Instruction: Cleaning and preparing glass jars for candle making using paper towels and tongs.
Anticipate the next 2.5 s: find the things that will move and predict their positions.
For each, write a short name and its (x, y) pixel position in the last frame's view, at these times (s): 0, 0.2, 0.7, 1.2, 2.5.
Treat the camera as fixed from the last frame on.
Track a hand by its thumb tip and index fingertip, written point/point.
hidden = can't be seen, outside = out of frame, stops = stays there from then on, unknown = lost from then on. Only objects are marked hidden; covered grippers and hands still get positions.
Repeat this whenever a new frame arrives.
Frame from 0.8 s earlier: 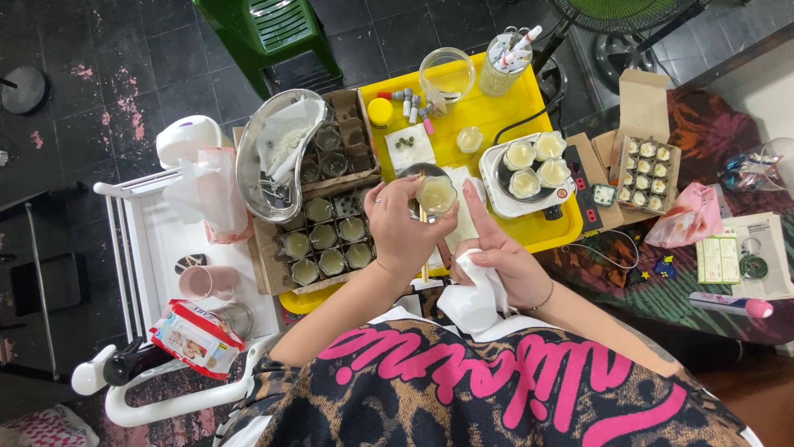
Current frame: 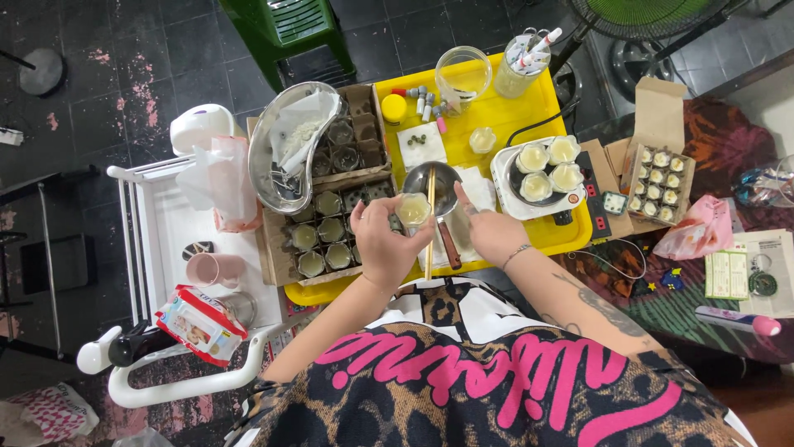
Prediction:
small glass jar with pale yellow wax: (413, 212) (414, 212) (418, 212) (424, 214) (449, 224)
crumpled white paper towel: (463, 231) (463, 231) (472, 231) (489, 265) (482, 268)
left hand: (431, 221)/(401, 203) (431, 222)/(401, 204) (435, 223)/(406, 204) (438, 225)/(412, 203) (457, 240)/(443, 207)
right hand: (475, 229)/(460, 180) (479, 235)/(459, 187) (486, 243)/(461, 200) (479, 235)/(471, 204) (479, 241)/(461, 208)

